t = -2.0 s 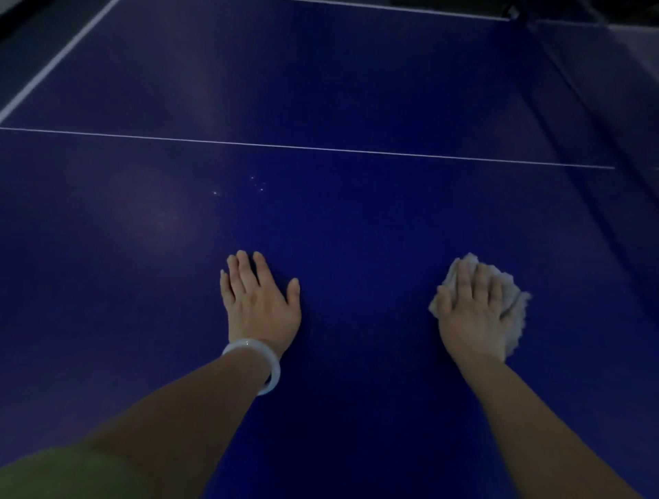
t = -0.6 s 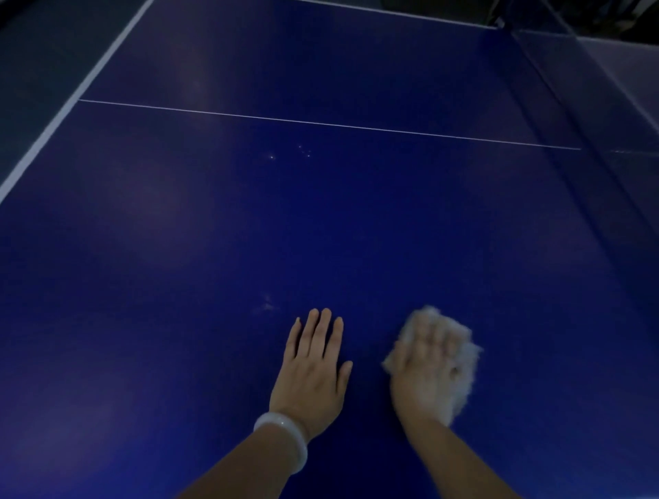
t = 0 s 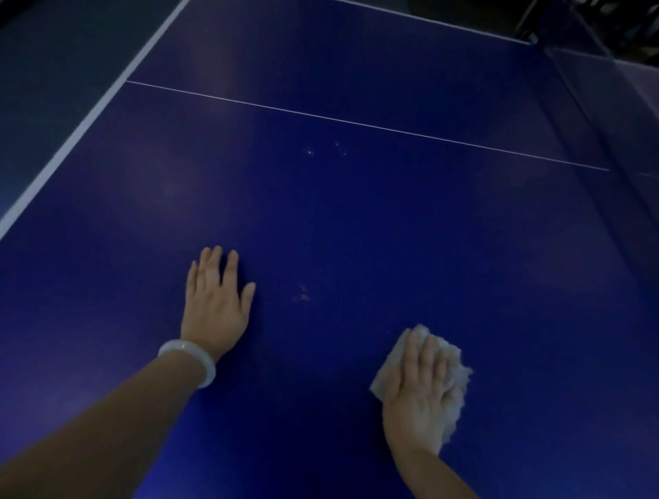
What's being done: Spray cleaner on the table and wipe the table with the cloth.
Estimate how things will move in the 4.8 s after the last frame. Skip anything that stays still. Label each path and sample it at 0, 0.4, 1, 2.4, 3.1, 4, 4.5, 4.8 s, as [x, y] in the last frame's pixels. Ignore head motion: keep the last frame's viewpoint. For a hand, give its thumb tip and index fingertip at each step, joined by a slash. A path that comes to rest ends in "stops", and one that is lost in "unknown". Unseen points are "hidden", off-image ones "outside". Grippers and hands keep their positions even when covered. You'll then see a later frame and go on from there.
gray cleaning cloth: [424, 381] [440, 377] [393, 253] [385, 174] [402, 173] [323, 231] [324, 212] [207, 188]
left hand: [248, 280]/[228, 257] [239, 272]/[221, 247] [232, 271]/[219, 247] [237, 192]/[216, 179] [235, 191]/[214, 175] [235, 197]/[219, 176] [151, 250]/[127, 231] [145, 253]/[126, 232]
right hand: [404, 368]/[438, 338] [424, 339]/[440, 327] [369, 248]/[389, 221] [367, 161]/[382, 148] [382, 163]/[399, 150] [297, 229]/[312, 202] [298, 204]/[317, 184] [181, 195]/[180, 168]

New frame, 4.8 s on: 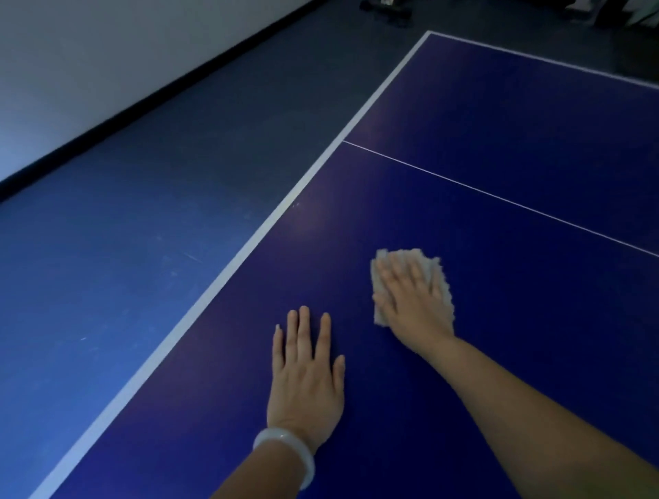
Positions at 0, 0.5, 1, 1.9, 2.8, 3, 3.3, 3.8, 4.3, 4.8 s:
gray cleaning cloth: [411, 288] [424, 364] outside outside outside outside outside outside outside outside
left hand: [338, 354]/[322, 317] [331, 350]/[317, 314] [334, 352]/[315, 314] outside outside outside outside outside outside outside
right hand: [382, 288]/[386, 255] [389, 361]/[416, 321] outside/[571, 492] outside outside outside outside outside outside outside

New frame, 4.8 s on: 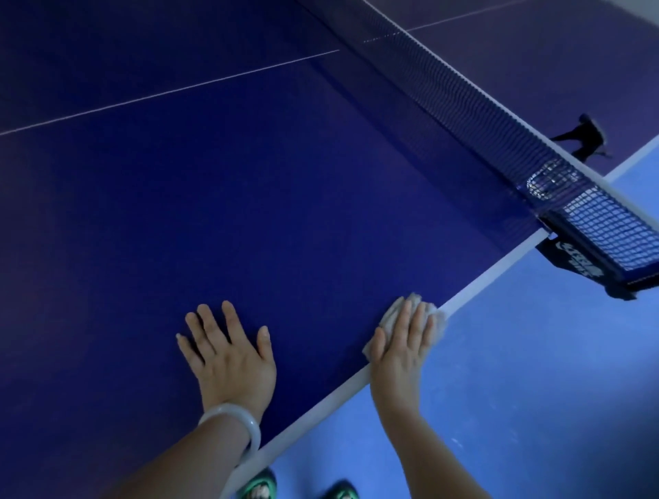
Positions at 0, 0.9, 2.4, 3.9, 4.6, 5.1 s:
gray cleaning cloth: [406, 328] [436, 482] outside [623, 142] outside outside
clear spray bottle with black trigger: [563, 165] [563, 165] [563, 165] [565, 161] outside outside
left hand: [260, 332]/[221, 310] [302, 385]/[296, 360] outside [587, 149]/[581, 154] outside outside
right hand: [384, 326]/[411, 300] [428, 464]/[446, 489] outside [628, 144]/[611, 135] outside outside

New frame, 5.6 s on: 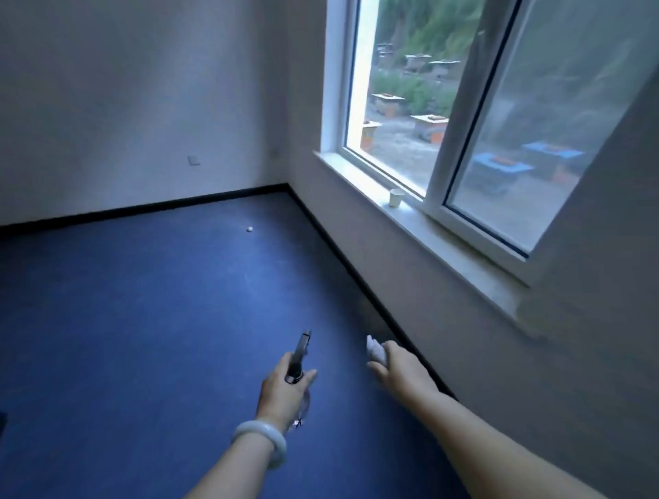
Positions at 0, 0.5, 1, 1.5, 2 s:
gray cleaning cloth: [376, 353] [480, 307] [504, 284] [506, 283] [513, 295]
clear spray bottle with black trigger: [297, 381] [409, 284] [454, 244] [479, 230] [489, 236]
left hand: [311, 374]/[309, 362] [417, 295]/[415, 289] [459, 258]/[459, 252] [484, 246]/[488, 239] [495, 250]/[498, 246]
right hand: [370, 364]/[385, 365] [472, 308]/[482, 316] [495, 280]/[505, 285] [500, 283]/[516, 280] [497, 292]/[513, 292]

